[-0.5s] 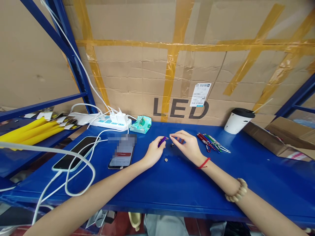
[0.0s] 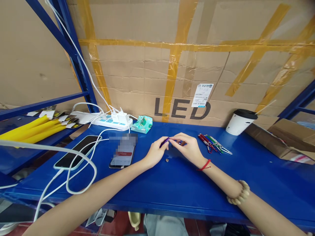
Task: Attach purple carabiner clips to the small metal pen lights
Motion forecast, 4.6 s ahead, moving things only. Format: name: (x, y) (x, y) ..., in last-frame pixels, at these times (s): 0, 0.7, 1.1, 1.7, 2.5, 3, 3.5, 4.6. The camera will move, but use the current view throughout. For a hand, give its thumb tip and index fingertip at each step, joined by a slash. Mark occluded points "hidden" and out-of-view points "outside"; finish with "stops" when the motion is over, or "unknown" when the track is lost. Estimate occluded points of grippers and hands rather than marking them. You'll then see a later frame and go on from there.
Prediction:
purple metal pen light: (164, 142) (161, 139) (160, 139) (161, 139) (164, 142) (164, 143) (160, 140) (158, 139)
small button battery: (167, 160) (167, 160) (166, 157) (166, 151) (170, 138) hidden hidden hidden
left hand: (168, 142)/(172, 142) (165, 137)/(167, 139) (165, 136)/(168, 139) (165, 136)/(168, 140) (169, 140)/(172, 140) (168, 141)/(172, 141) (165, 137)/(168, 141) (163, 136)/(166, 141)
right hand: (171, 140)/(169, 140) (166, 155)/(168, 152) (166, 157)/(165, 156) (167, 151)/(166, 152) (173, 138)/(171, 138) (171, 141)/(169, 141) (174, 143)/(173, 141) (175, 145)/(170, 144)

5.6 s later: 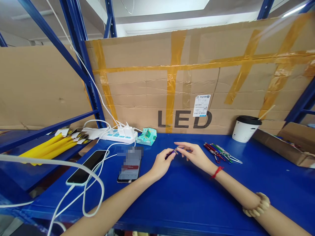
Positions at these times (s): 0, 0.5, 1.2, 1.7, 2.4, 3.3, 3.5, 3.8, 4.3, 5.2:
purple metal pen light: (170, 154) (170, 153) (176, 157) (178, 162) (178, 161) (173, 155) stops
left hand: (175, 152)/(177, 154) (174, 152)/(177, 154) (177, 157)/(179, 158) (180, 165)/(181, 165) (178, 163)/(181, 165) (175, 155)/(179, 154) (176, 156)/(179, 154) (176, 156)/(179, 155) (175, 156)/(177, 155) (174, 155)/(176, 155)
right hand: (178, 148)/(174, 145) (177, 151)/(173, 148) (179, 156)/(182, 159) (181, 164)/(185, 165) (178, 162)/(184, 171) (179, 154)/(180, 153) (179, 154)/(180, 154) (178, 154)/(181, 155) (178, 153)/(183, 154) (185, 155)/(184, 157)

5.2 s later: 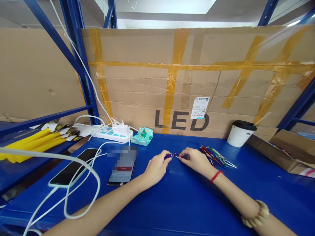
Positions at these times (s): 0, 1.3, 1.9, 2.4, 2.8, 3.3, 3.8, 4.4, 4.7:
purple metal pen light: (168, 156) (160, 149) (161, 151) (162, 153) (162, 154) (161, 153) (164, 154) (163, 153) (161, 153)
purple carabiner clip with end cap: (176, 156) (171, 154) (170, 155) (173, 162) (174, 161) (171, 156) (171, 159) (172, 159) (170, 157)
left hand: (170, 157)/(171, 157) (163, 147)/(164, 157) (165, 148)/(165, 156) (169, 154)/(166, 155) (168, 153)/(165, 155) (167, 152)/(165, 154) (168, 155)/(166, 157) (168, 153)/(166, 156) (168, 152)/(165, 156)
right hand: (181, 157)/(180, 159) (175, 158)/(174, 159) (174, 161)/(174, 161) (173, 164)/(173, 165) (172, 162)/(169, 162) (173, 157)/(168, 153) (171, 162)/(168, 159) stops

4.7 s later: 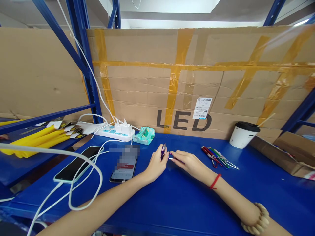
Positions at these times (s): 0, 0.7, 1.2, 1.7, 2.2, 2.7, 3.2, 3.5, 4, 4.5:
purple metal pen light: (163, 152) (164, 153) (165, 153) (171, 155) (169, 153) (167, 153) (170, 159) (170, 158) (190, 153) (200, 151)
purple carabiner clip with end cap: (172, 156) (171, 156) (171, 155) (177, 145) (175, 147) (173, 147) (178, 160) hidden hidden hidden
left hand: (169, 151)/(166, 155) (170, 151)/(167, 155) (170, 152)/(167, 156) (174, 155)/(174, 158) (172, 152)/(171, 157) (170, 152)/(172, 156) (169, 160)/(171, 158) (166, 160)/(170, 157) stops
right hand: (173, 160)/(168, 157) (173, 160)/(169, 158) (173, 157)/(170, 159) (180, 150)/(175, 146) (178, 151)/(174, 148) (176, 153)/(171, 147) (174, 161)/(169, 157) (176, 161)/(176, 163) (192, 156)/(195, 155) (202, 153)/(202, 151)

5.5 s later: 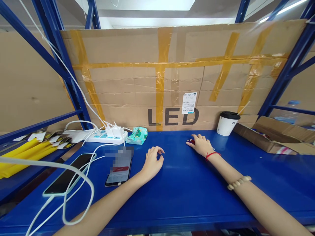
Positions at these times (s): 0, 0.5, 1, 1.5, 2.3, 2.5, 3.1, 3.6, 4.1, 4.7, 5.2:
purple metal pen light: (190, 141) (189, 142) (166, 155) (166, 155) (168, 153) (167, 154) (167, 156) (167, 153) (166, 155) stops
left hand: (160, 157)/(164, 155) (160, 158)/(164, 155) (160, 156)/(162, 152) (164, 153)/(162, 161) (163, 149)/(161, 155) (156, 145)/(157, 149) (156, 147)/(158, 150) stops
right hand: (187, 141)/(192, 136) (189, 145)/(189, 144) (166, 158)/(163, 157) (167, 153)/(162, 154) (164, 154)/(163, 157) (164, 156)/(163, 157) (163, 158)/(163, 157) (163, 156)/(163, 156) (163, 157)/(163, 157) stops

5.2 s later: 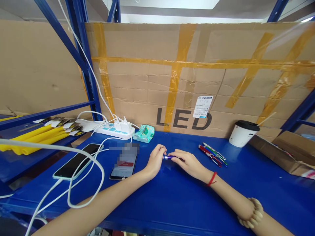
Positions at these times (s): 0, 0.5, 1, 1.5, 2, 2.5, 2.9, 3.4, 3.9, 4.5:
purple metal pen light: (171, 157) (173, 160) (174, 156) (172, 155) (171, 156) (179, 151) (170, 159) (161, 148) (155, 144) (155, 147)
purple carabiner clip with end cap: (182, 160) (182, 161) (182, 158) (182, 158) hidden hidden hidden (166, 148) (161, 144) (162, 144)
red pen light with clip: (204, 150) (204, 150) (204, 150) (204, 150) (204, 150) (204, 150) (204, 150) (193, 152) (181, 155) (183, 156)
left hand: (164, 149)/(166, 152) (164, 149)/(166, 152) (165, 149)/(166, 152) (165, 149)/(166, 152) (164, 149)/(166, 151) (164, 149)/(165, 151) (169, 160)/(169, 158) (157, 153)/(159, 152) (157, 153)/(159, 148) (175, 158)/(173, 155)
right hand: (171, 157)/(167, 157) (169, 165)/(169, 161) (171, 158)/(170, 158) (171, 157)/(168, 157) (173, 154)/(170, 156) (181, 154)/(178, 152) (177, 153)/(172, 152) (195, 151)/(199, 150) (179, 155)/(178, 152) (178, 156)/(173, 156)

